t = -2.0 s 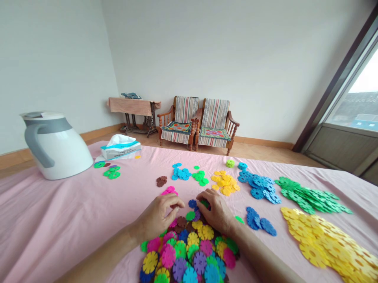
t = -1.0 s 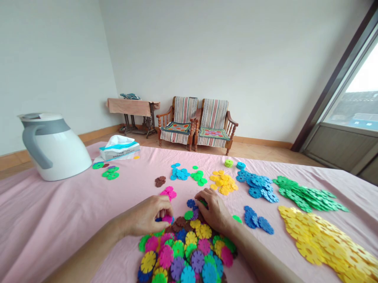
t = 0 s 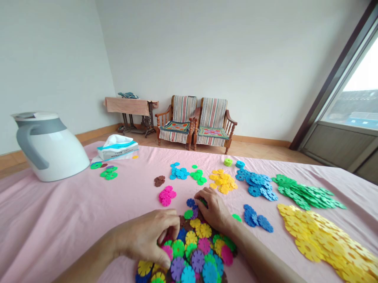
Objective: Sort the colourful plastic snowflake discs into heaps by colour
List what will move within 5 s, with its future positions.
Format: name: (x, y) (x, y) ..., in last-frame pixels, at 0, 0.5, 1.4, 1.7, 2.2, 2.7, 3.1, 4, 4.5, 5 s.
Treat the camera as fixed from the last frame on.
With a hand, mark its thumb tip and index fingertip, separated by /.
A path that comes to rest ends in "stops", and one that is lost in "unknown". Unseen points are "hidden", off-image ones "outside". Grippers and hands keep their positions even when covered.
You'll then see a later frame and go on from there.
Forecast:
small pink snowflake disc: hidden hidden (167, 227) (167, 227) (166, 216) (168, 216) hidden hidden hidden hidden
left hand: (168, 272)/(172, 244) (175, 222)/(172, 224) (162, 236)/(173, 228) (166, 238)/(172, 228) (171, 221)/(171, 224) (173, 220)/(174, 223) (173, 217)/(173, 220) (172, 216)/(171, 220) (171, 232)/(173, 221) (174, 213)/(173, 216)

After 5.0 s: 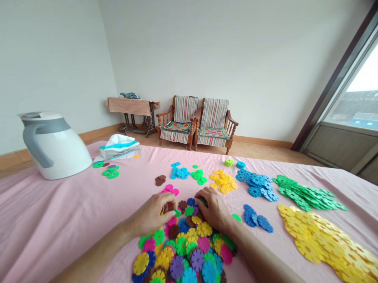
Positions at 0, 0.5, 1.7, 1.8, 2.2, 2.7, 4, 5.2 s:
green snowflake disc: (177, 213) (185, 192) (204, 179) hidden hidden hidden hidden hidden
light blue snowflake disc: hidden (207, 191) (207, 191) (207, 191) (206, 190) (185, 169) hidden hidden
left hand: (175, 212)/(174, 214) (185, 192)/(182, 193) (202, 184)/(206, 184) (204, 191)/(210, 189) (202, 188)/(205, 188) (185, 171)/(188, 170) (181, 205)/(182, 210) (170, 197)/(173, 196)
right hand: (198, 200)/(196, 201) (222, 178)/(217, 187) (224, 177)/(219, 187) (224, 177)/(219, 187) (223, 177)/(218, 187) (225, 176)/(220, 187) (213, 202)/(211, 201) (221, 205)/(218, 199)

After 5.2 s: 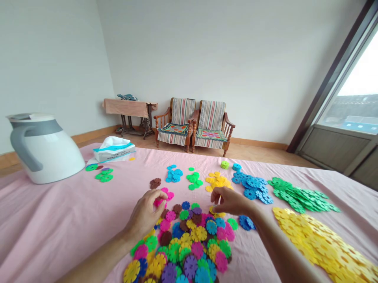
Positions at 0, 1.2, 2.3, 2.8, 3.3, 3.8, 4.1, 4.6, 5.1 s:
yellow snowflake disc: (213, 210) (209, 189) (209, 189) (209, 189) hidden hidden hidden hidden hidden
yellow snowflake disc: (201, 233) (201, 233) (201, 233) (200, 233) (219, 190) hidden hidden hidden hidden
yellow snowflake disc: (191, 224) (191, 224) (191, 224) (191, 224) (191, 224) (191, 224) (192, 222) (191, 223) (223, 187)
right hand: (216, 209)/(214, 203) (227, 217)/(224, 212) (204, 214)/(194, 209) (208, 237)/(201, 226) (221, 191)/(219, 190) (203, 216)/(197, 212) (200, 230)/(190, 224) (196, 221)/(192, 225) (228, 184)/(224, 184)

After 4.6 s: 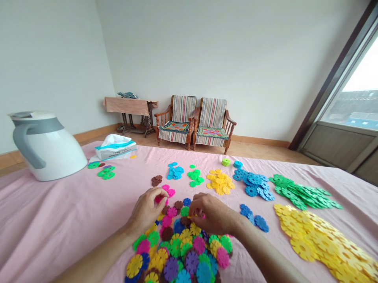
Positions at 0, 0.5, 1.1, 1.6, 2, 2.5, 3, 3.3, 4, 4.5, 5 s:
yellow snowflake disc: (192, 219) (223, 183) hidden hidden hidden hidden hidden hidden hidden hidden hidden
yellow snowflake disc: (196, 229) (196, 229) (195, 228) (196, 220) (208, 202) hidden hidden hidden hidden hidden hidden
yellow snowflake disc: hidden hidden hidden hidden hidden hidden hidden (216, 212) (215, 210) (214, 208) (218, 190)
light blue snowflake disc: hidden (213, 223) (213, 223) (213, 223) (213, 223) (213, 223) (210, 220) (209, 216) stops
right hand: (197, 217)/(193, 221) (228, 181)/(225, 181) (202, 233)/(196, 222) (202, 222)/(201, 219) (213, 202)/(210, 201) (222, 205)/(217, 205) (216, 226)/(214, 217) (212, 208)/(216, 205) (222, 223)/(221, 216) (218, 210)/(215, 210) (222, 190)/(219, 192)

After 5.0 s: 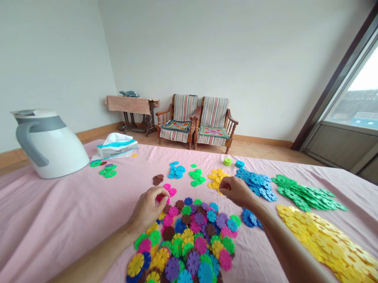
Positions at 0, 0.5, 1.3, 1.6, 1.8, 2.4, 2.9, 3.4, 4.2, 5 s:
light blue snowflake disc: hidden hidden (180, 204) (172, 187) (174, 174) hidden hidden hidden hidden hidden
brown snowflake disc: hidden hidden hidden (179, 204) (179, 204) (179, 204) (176, 192) (159, 180) hidden hidden
small pink snowflake disc: hidden hidden hidden hidden hidden hidden hidden (167, 209) (165, 204) (165, 202)
left hand: (165, 198)/(168, 198) (165, 197)/(169, 197) (177, 203)/(177, 207) (169, 187)/(169, 190) (171, 175)/(172, 179) (180, 208)/(182, 204) (175, 192)/(175, 191) (161, 178)/(160, 178) (169, 214)/(171, 211) (168, 185)/(167, 186)
right hand: (224, 190)/(221, 191) (220, 209)/(217, 205) (199, 192)/(203, 196) (210, 187)/(212, 193) (210, 189)/(211, 194) stops

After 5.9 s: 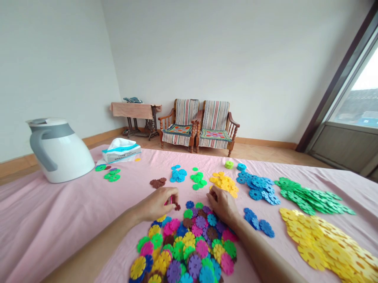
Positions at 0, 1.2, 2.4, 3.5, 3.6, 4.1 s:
brown snowflake disc: hidden hidden hidden (198, 207) (195, 203) (161, 175)
left hand: (172, 205)/(176, 205) (188, 220)/(194, 224) (199, 213)/(209, 215) (194, 207)/(198, 208) (192, 204)/(196, 205) (159, 176)/(160, 172)

